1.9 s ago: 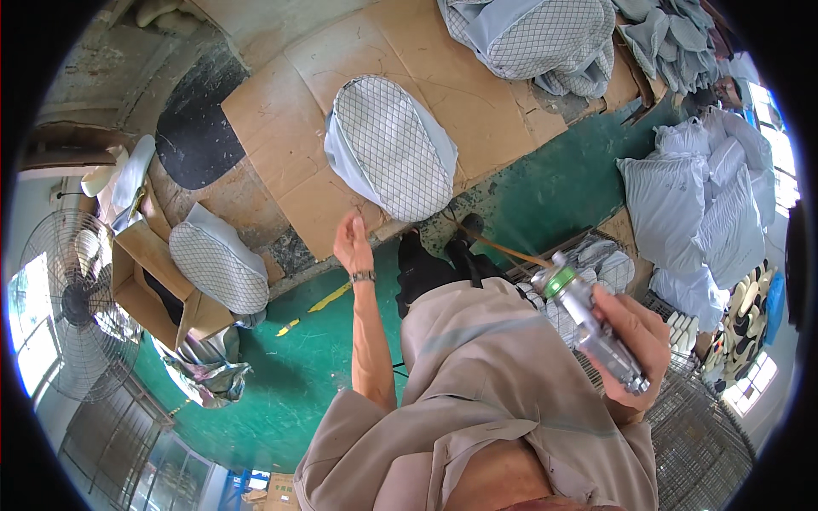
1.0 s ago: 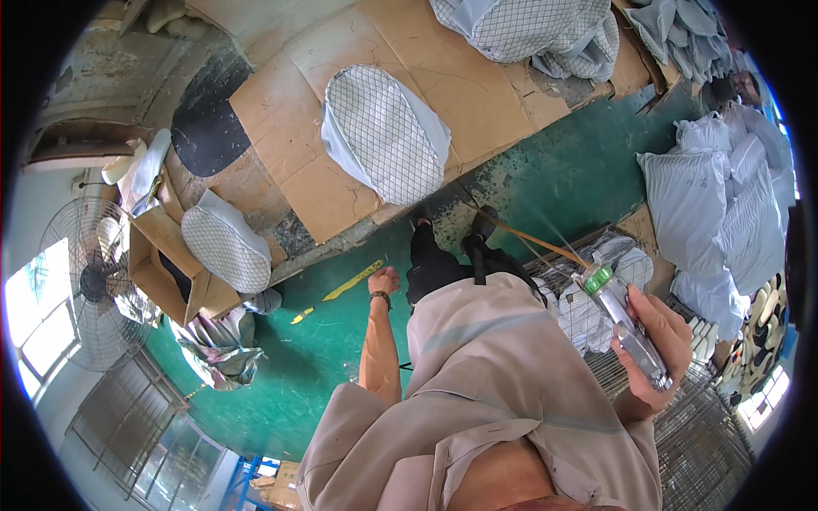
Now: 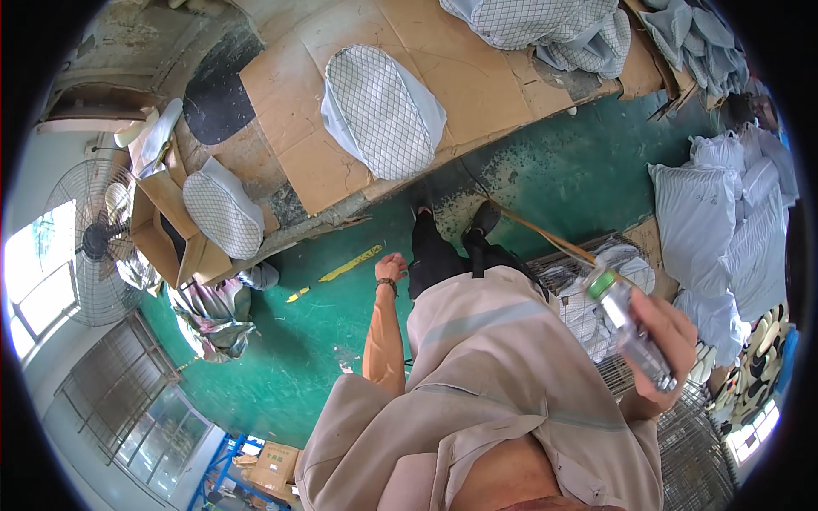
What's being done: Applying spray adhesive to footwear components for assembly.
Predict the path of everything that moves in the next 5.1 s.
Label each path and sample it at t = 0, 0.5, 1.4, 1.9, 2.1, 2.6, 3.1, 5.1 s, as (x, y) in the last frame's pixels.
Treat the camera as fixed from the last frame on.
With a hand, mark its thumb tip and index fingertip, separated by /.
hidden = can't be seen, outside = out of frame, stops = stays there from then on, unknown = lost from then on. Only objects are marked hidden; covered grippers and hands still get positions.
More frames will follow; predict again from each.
silver spray gun with green collar: (629, 327) (637, 320) (653, 356) (660, 337) (659, 331) (655, 328) (671, 326) (630, 222)
grey slipper upper with grid-pattern sole: (382, 111) (382, 111) (382, 111) (382, 111) (382, 111) (382, 111) (382, 111) outside
left hand: (398, 253)/(400, 253) (406, 261)/(407, 263) (420, 257)/(420, 257) unknown
right hand: (623, 351)/(637, 291) (634, 336)/(647, 286) (654, 368)/(658, 325) (652, 359)/(668, 309) (652, 352)/(669, 302) (648, 343)/(670, 283) (658, 341)/(681, 291) (627, 246)/(635, 184)

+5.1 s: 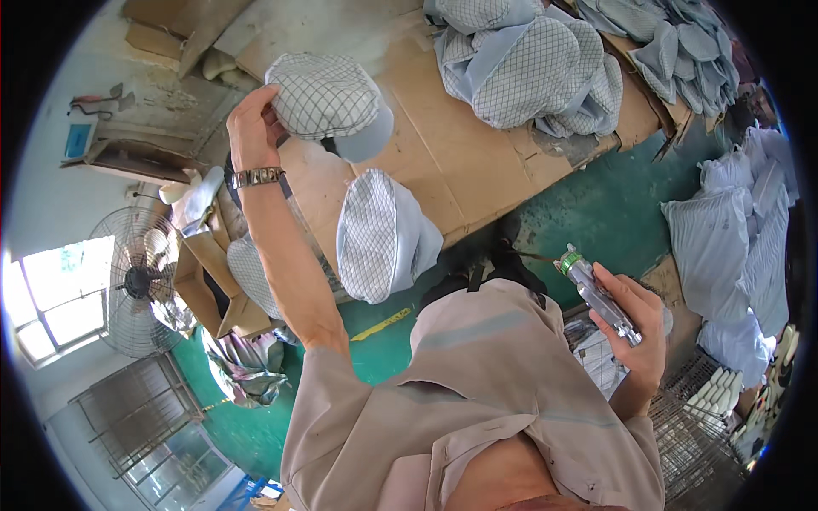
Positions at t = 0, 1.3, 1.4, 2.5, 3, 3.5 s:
silver spray gun with green collar: (597, 296) (630, 243) (622, 234) (557, 248) (553, 249) (534, 249)
grey slipper upper with grid-pattern sole: (381, 235) (381, 235) (381, 235) (396, 181) (398, 162) (403, 175)
left hand: (271, 84)/(280, 83) (413, 92)/(396, 87) (369, 161)/(341, 161) (372, 191)/(373, 193) (399, 187)/(358, 183) (434, 221)/(428, 193)
right hand: (597, 315)/(600, 264) (628, 258)/(631, 216) (623, 248)/(621, 209) (561, 264)/(556, 223) (553, 263)/(552, 226) (538, 268)/(531, 224)

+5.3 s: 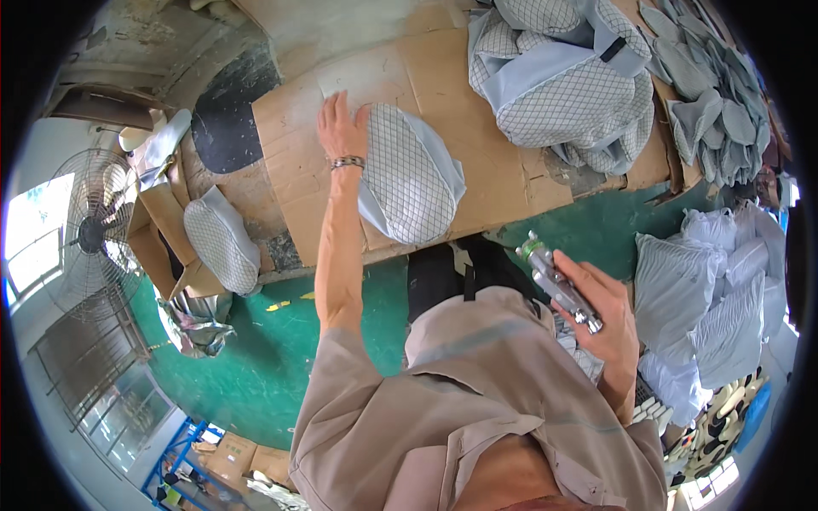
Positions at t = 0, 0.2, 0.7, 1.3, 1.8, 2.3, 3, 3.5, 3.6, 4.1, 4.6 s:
silver spray gun with green collar: (560, 285) (551, 288) (484, 319) (499, 368) (489, 399) (515, 407) (556, 405) (560, 419) (569, 410) (545, 397) (537, 397)
grey slipper upper with grid-pattern sole: (408, 174) (408, 174) (408, 174) (408, 174) (408, 174) (408, 174) (408, 174) (408, 174) (408, 174) (412, 155) (397, 132)
left hand: (371, 108)/(349, 101) (423, 157)/(396, 127) (434, 173)/(409, 140) (447, 200)/(424, 173) (448, 201)/(428, 176) (413, 244)/(411, 233) (381, 291)/(384, 298) (376, 248)/(380, 249) (364, 228)/(365, 228) (377, 152)/(370, 143) (382, 189)/(360, 169)
right hand: (574, 310)/(562, 253) (562, 318)/(554, 257) (482, 336)/(489, 283) (490, 388)/(510, 332) (472, 434)/(515, 364) (505, 427)/(525, 377) (540, 429)/(564, 381) (556, 431)/(574, 391) (561, 430)/(582, 385) (538, 416)/(556, 368) (527, 414)/(546, 367)

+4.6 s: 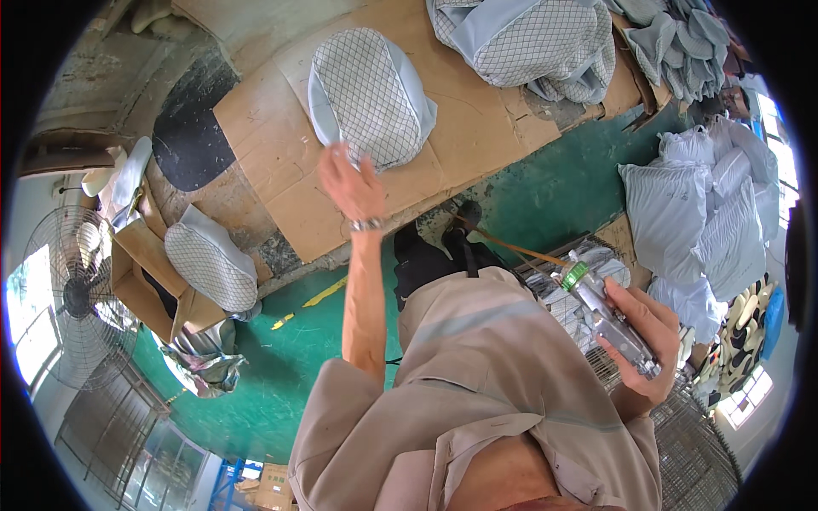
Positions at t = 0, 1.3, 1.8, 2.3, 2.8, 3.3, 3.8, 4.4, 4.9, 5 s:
silver spray gun with green collar: (608, 318) (624, 343) (645, 334) (646, 316) (641, 317) (659, 310) (666, 301) (653, 319) (645, 283) (648, 279)
grey slipper upper with grid-pattern sole: (369, 100) (369, 100) (369, 100) (369, 100) (371, 101) (370, 103) (369, 102) (371, 100) (360, 67) (352, 57)
left hand: (368, 157)/(341, 141) (359, 209)/(357, 206) (342, 197)/(340, 194) (361, 163)/(362, 173) (370, 171)/(370, 174) (369, 175)/(371, 176) (368, 175)/(370, 179) (364, 170)/(364, 178) (319, 112)/(321, 111) (305, 91)/(309, 89)
right hand: (602, 342)/(610, 282) (624, 369)/(633, 301) (637, 359)/(655, 297) (640, 344)/(654, 274) (627, 358)/(645, 278) (651, 330)/(667, 268) (653, 332)/(668, 262) (646, 339)/(664, 279) (640, 310)/(650, 247) (641, 306)/(652, 244)

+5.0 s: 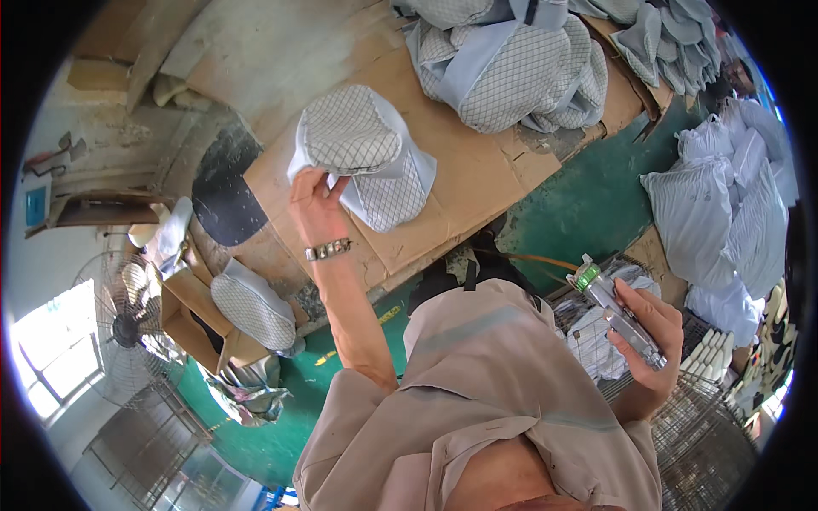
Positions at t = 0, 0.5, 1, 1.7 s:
silver spray gun with green collar: (617, 314) (624, 288) (623, 297) (640, 294)
grey slipper upper with grid-pattern sole: (349, 133) (324, 94) outside (551, 12)
left hand: (313, 171)/(316, 169) (248, 90)/(250, 91) outside outside
right hand: (613, 341)/(620, 280) (618, 310)/(629, 258) (612, 316)/(632, 269) (628, 313)/(650, 267)

